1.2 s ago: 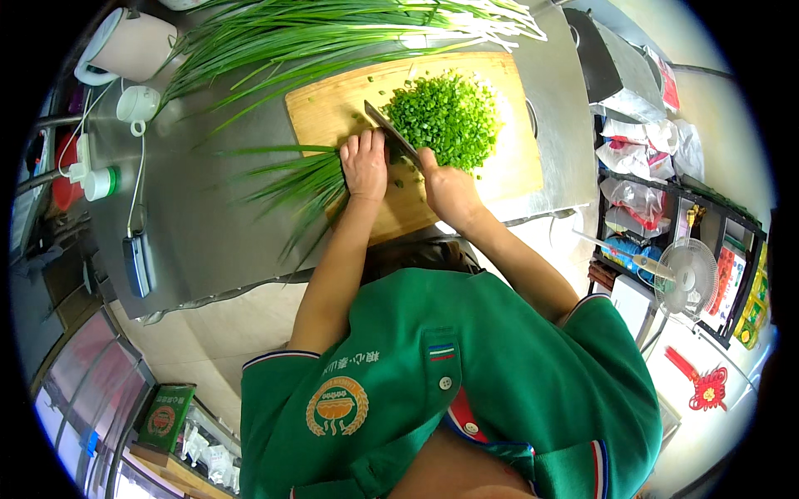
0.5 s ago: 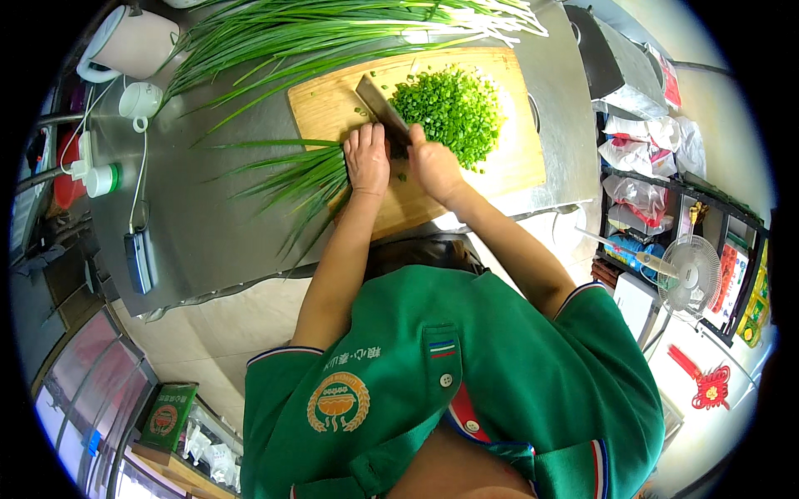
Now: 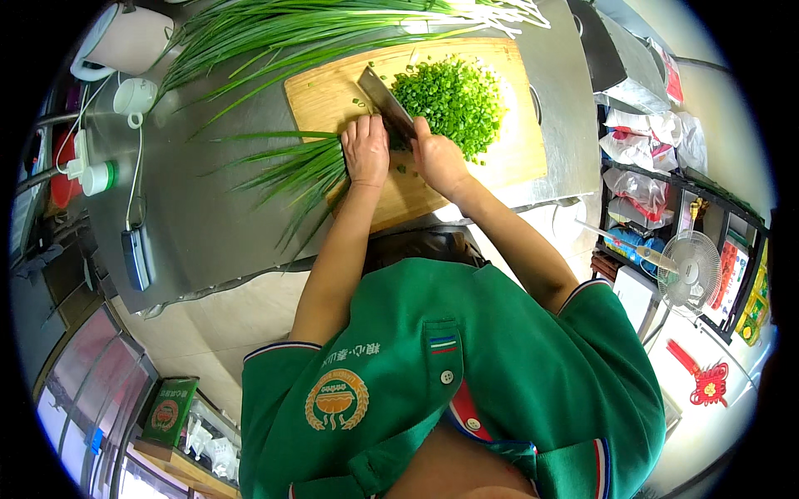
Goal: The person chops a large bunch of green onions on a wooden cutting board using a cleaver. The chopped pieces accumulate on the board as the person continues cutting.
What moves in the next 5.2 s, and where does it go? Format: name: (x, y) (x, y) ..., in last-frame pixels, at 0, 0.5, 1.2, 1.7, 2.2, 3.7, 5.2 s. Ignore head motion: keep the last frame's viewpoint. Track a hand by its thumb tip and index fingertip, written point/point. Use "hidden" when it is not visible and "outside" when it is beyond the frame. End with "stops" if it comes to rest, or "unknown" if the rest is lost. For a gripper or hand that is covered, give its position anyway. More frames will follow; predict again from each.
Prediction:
steel cleaver: (385, 100) (376, 102) (382, 104) (409, 105) (402, 114) (395, 127) (395, 105)
bunch of trimmed green onion leaves: (318, 162) (319, 163) (316, 163) (338, 160) (330, 162) stops
left hand: (380, 130)/(379, 121) (379, 131)/(379, 123) (390, 150)/(371, 119) (405, 146)/(394, 118) (393, 142)/(389, 125) (386, 142)/(386, 130) (383, 153)/(381, 127)
right hand: (420, 146)/(419, 128) (416, 148)/(412, 132) (410, 149)/(414, 133) (452, 161)/(445, 141) (432, 163)/(434, 146) (436, 171)/(430, 157) (426, 147)/(429, 132)

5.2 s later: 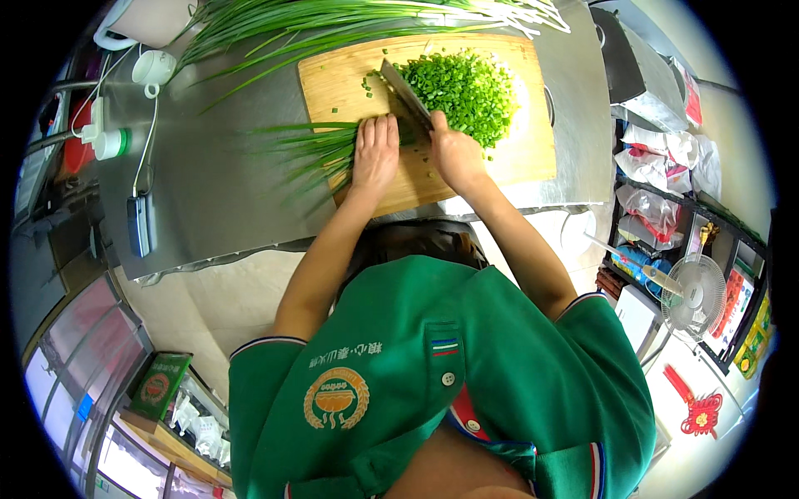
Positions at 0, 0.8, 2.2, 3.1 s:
steel cleaver: (404, 92) (402, 92) (388, 112) (380, 99)
right hand: (433, 137)/(437, 122) (428, 135)/(433, 120) (431, 158)/(424, 142) (411, 137)/(415, 126)

